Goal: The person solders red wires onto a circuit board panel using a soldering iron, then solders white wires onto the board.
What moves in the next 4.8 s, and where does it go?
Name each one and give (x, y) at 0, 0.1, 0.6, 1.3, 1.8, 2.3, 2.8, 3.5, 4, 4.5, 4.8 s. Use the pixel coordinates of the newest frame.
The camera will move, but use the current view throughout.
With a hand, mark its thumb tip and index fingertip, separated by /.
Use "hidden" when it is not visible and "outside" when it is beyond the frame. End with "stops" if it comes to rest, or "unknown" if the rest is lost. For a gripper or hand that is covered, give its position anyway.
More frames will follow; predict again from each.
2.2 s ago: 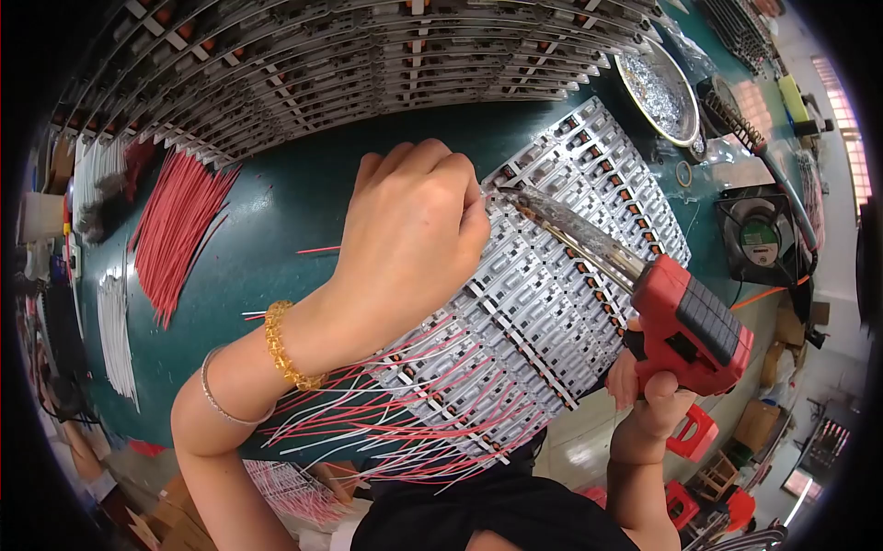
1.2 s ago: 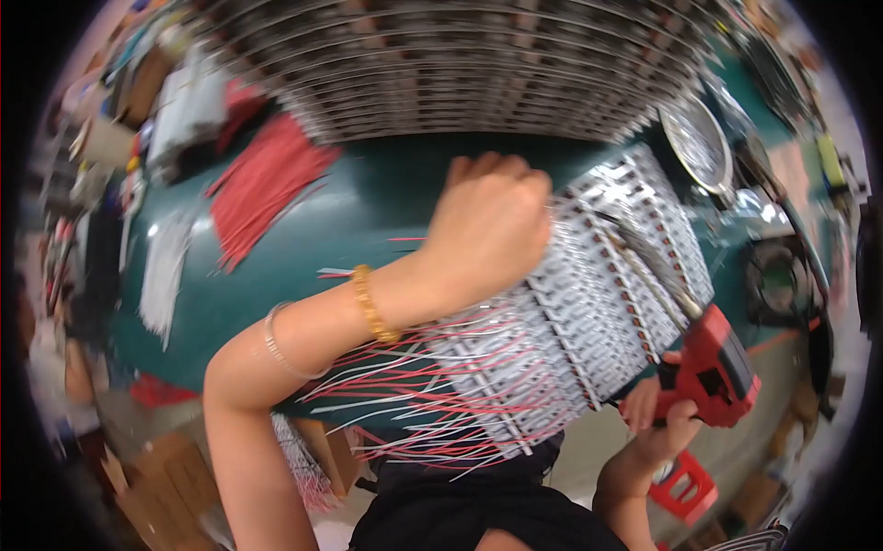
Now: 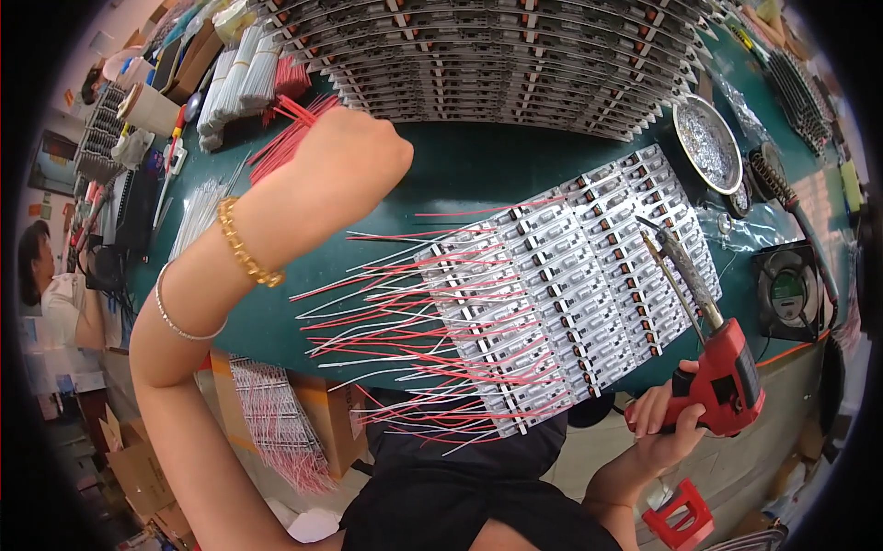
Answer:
red soldering gun: (723, 369) (724, 371) (720, 379) (699, 349) (697, 352) (701, 349) (702, 357) (705, 365) (706, 372) (708, 385) (711, 384)
small bunch of red wires: (298, 116) (288, 118) (519, 182) (552, 198) (552, 197) (554, 199) (564, 217) (566, 216) (562, 205) (426, 198) (453, 186)
left hand: (355, 168)/(359, 169) (356, 174)/(359, 177) (509, 191)/(495, 189) (552, 206)/(537, 197) (554, 210)/(539, 206) (552, 209)/(538, 203) (556, 222)/(548, 220) (561, 221)/(551, 218) (553, 212)/(556, 204) (422, 204)/(426, 196) (441, 197)/(434, 197)
right hand: (705, 412)/(686, 356) (706, 415)/(686, 359) (701, 422)/(681, 364) (694, 403)/(663, 349) (670, 399)/(663, 368) (686, 397)/(669, 351) (692, 404)/(668, 359) (688, 410)/(669, 358) (688, 418)/(668, 362) (692, 423)/(670, 372) (694, 426)/(669, 373)

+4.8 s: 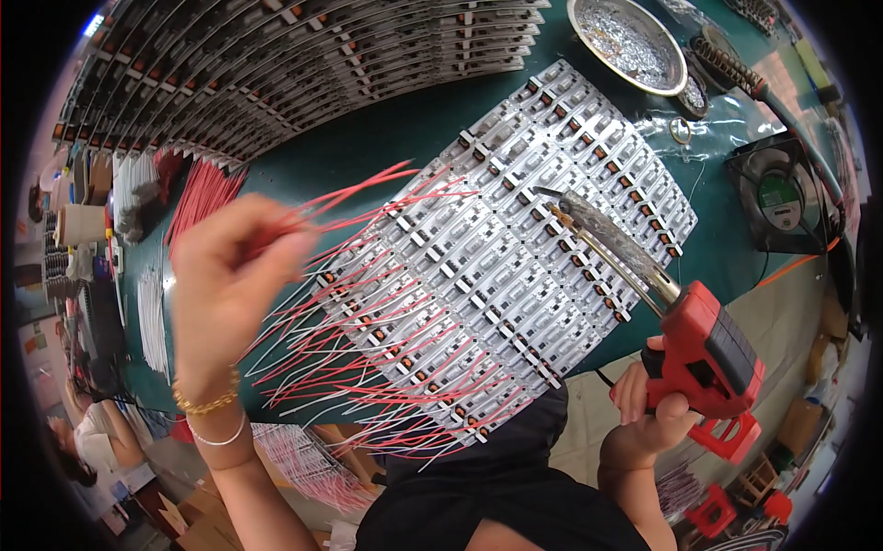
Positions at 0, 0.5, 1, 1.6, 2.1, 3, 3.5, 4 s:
red soldering gun: (701, 342) (706, 352) (673, 353) (687, 373) (710, 371) (691, 376) (674, 374) (685, 377)
small bunch of red wires: (304, 214) (415, 209) (455, 212) (461, 210) (436, 158) (414, 273) (417, 279) hidden
left hand: (292, 233)/(289, 234) (438, 215)/(418, 218) (466, 214)/(445, 215) (467, 214)/(444, 216) (415, 169)/(408, 167) (415, 275)/(405, 274) (420, 280)/(409, 280) unknown
right hand: (684, 407)/(649, 330) (683, 413)/(652, 336) (657, 429)/(626, 344) (653, 436)/(633, 355) (683, 429)/(654, 346) (674, 436)/(642, 350) (613, 422)/(630, 370) (656, 439)/(636, 351)

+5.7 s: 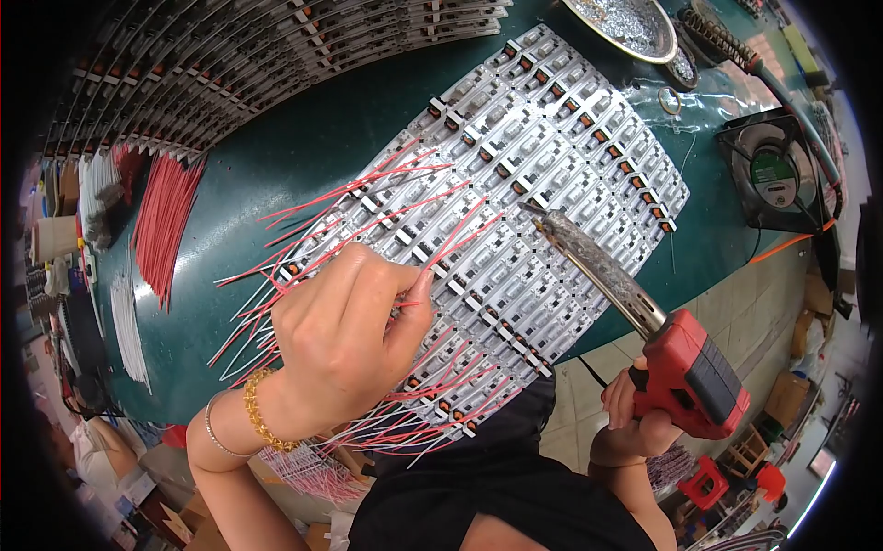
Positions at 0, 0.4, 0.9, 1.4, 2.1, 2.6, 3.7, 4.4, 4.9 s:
red soldering gun: (684, 368) (690, 362) (704, 377) (701, 370) (699, 381) (672, 385) (671, 377) (681, 390) (685, 393)
small bunch of red wires: hidden (386, 287) (452, 206) (391, 227) (498, 243) (503, 241) (501, 240) (519, 249) (524, 251)
right hand: (659, 428)/(633, 352) (667, 424)/(633, 338) (681, 428)/(651, 349) (680, 426)/(646, 347) (677, 452)/(640, 353) (653, 436)/(625, 380) (650, 440)/(627, 371) (664, 453)/(632, 369) (673, 449)/(633, 381)

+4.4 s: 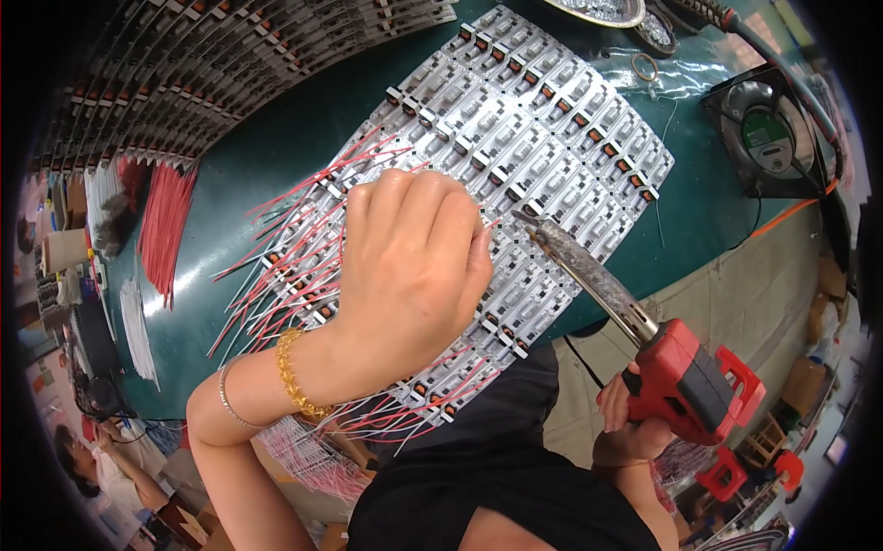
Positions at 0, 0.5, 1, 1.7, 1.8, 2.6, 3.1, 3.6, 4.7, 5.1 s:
red soldering gun: (679, 375) (684, 378) (706, 363) (696, 357) (698, 356) (701, 351) (708, 346) (704, 363) (684, 389) (686, 391)
small bunch of red wires: hidden hidden hidden (168, 193) (168, 189) (156, 150) (146, 146) (385, 217) (487, 247) (486, 248)
left hand: (473, 240)/(468, 228) (470, 238)/(470, 237) (370, 232)/(365, 215) (169, 204)/(170, 199) (169, 202)/(171, 196) (124, 204)/(126, 180) (210, 193)/(211, 205) (364, 236)/(353, 233) (472, 249)/(457, 256) (477, 257)/(455, 262)
right hand: (660, 444)/(627, 353) (670, 440)/(628, 366) (690, 428)/(666, 335) (680, 412)/(658, 333) (678, 413)/(657, 335) (681, 405)/(656, 331) (691, 403)/(661, 328) (680, 416)/(649, 343) (657, 451)/(632, 367) (663, 449)/(639, 356)

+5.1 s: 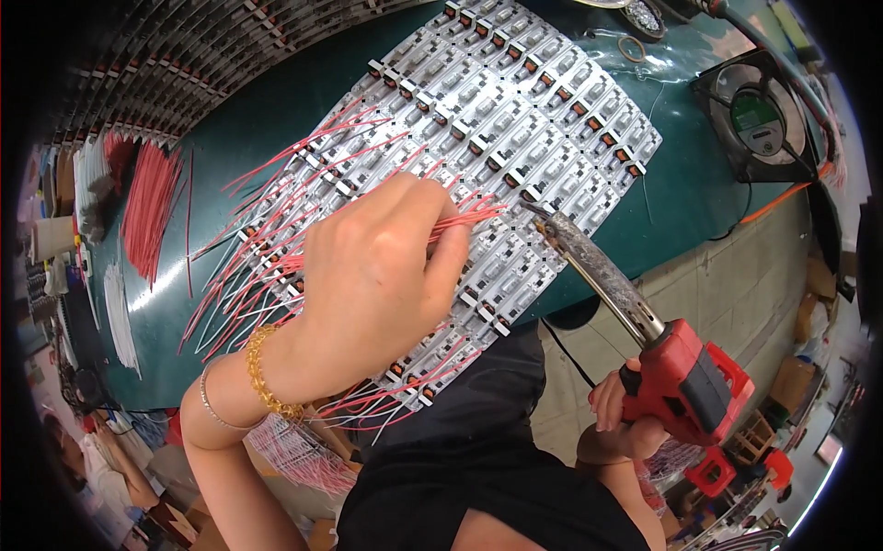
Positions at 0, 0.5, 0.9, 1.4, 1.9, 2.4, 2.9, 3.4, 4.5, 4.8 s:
red soldering gun: (679, 376) (675, 383) (679, 385) (688, 387) (679, 386) (679, 393) (696, 397) (677, 402) stops
small bunch of red wires: (464, 219) (486, 231) (481, 231) (505, 253) (493, 240) (494, 242) (511, 230) (513, 263) (531, 269) (534, 269)
left hand: (455, 228)/(431, 233) (462, 239)/(457, 238) (462, 237)/(454, 238) (479, 254)/(478, 248) (477, 248)/(466, 245) (478, 248)/(466, 247) (472, 243)/(480, 231) (495, 263)/(488, 261) (521, 268)/(508, 271) (518, 270)/(507, 271)
right hand: (657, 437)/(628, 340) (648, 448)/(625, 366) (643, 444)/(640, 374) (670, 445)/(639, 352) (665, 453)/(629, 360) (655, 453)/(630, 367) (678, 452)/(643, 365) (650, 456)/(636, 378) (666, 460)/(639, 378) (654, 458)/(636, 394)

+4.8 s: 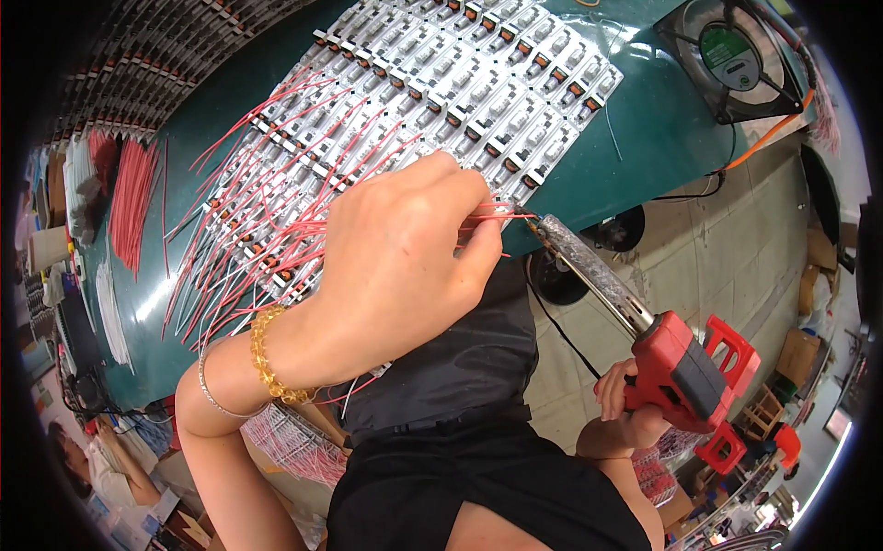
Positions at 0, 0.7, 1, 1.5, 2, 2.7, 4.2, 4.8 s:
red soldering gun: (673, 366) (694, 367) (707, 342) (722, 249) (678, 133) (694, 168) hidden (674, 178)
small bunch of red wires: (490, 216) (516, 215) (408, 123) (294, 14) (205, 102) (132, 203) hidden hidden
single red wire: (166, 205) (166, 205) (166, 205) (166, 205) (166, 189) (167, 168) hidden hidden
left hand: (473, 218)/(460, 220) (481, 224)/(478, 225) (398, 144)/(404, 138) (285, 28)/(287, 41) (201, 113)/(198, 114) (170, 222)/(164, 206) (118, 311)/(112, 312) (91, 296)/(93, 300)
right hand: (651, 426)/(627, 356) (672, 427)/(636, 335) (674, 402)/(642, 303) (668, 328)/(639, 235) (653, 212)/(618, 155) (676, 248)/(635, 149) unknown

